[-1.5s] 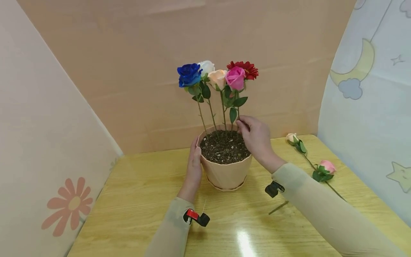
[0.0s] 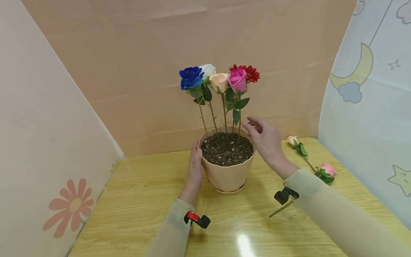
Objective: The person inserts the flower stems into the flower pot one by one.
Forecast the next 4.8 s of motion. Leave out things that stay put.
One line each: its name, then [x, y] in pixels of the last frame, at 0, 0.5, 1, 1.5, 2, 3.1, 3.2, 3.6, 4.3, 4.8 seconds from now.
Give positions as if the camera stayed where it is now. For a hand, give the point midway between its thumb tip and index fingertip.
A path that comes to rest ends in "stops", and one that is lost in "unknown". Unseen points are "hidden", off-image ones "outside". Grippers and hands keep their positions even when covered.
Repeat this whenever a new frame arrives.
light pink rose: [322, 176] [322, 176] [322, 176] [322, 176] [322, 176] [322, 176] [322, 176] [316, 177] [315, 174] [308, 157]
right hand: [249, 121] [265, 122] [285, 134] [304, 147] [313, 143] [314, 176] [312, 180] [306, 187] [306, 185] [306, 169]

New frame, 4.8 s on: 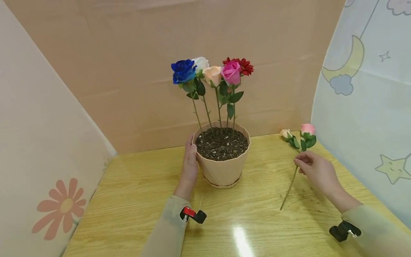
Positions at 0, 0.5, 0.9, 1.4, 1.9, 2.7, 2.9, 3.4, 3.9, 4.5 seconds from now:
light pink rose: [302, 149] [298, 137] [298, 128] [297, 127] [297, 126] [295, 125] [296, 121] [298, 88] [256, 73] [216, 92]
right hand: [300, 162] [298, 149] [298, 140] [296, 140] [296, 138] [293, 142] [292, 137] [281, 114] [245, 101] [216, 111]

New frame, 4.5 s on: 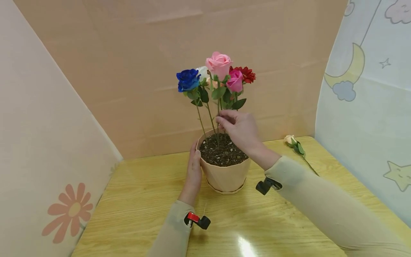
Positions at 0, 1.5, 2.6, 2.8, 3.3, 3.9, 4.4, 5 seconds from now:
light pink rose: [219, 99] [208, 105] stops
right hand: [219, 117] [213, 125] [216, 128] [217, 130] [230, 136] [270, 136] [302, 142] [319, 154]

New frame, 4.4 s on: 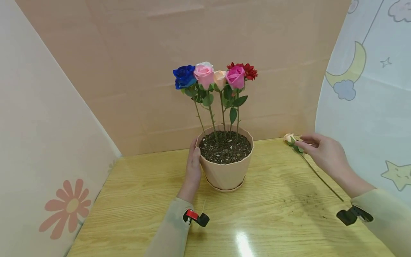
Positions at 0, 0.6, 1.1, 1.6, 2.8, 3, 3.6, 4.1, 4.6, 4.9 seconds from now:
peach rose: [304, 157] [304, 157] [304, 157] [304, 157] [305, 154] [304, 152] [300, 134] [295, 117] [293, 104] [292, 91]
right hand: [303, 141] [319, 153] [320, 161] [320, 166] [320, 169] [319, 166] [309, 151] [298, 140] [292, 132] [286, 124]

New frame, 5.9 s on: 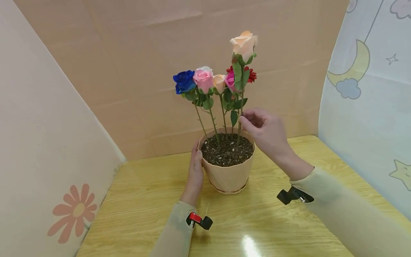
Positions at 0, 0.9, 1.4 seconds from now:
peach rose: [243, 87] [227, 101] [227, 106]
right hand: [244, 119] [231, 130] [231, 134]

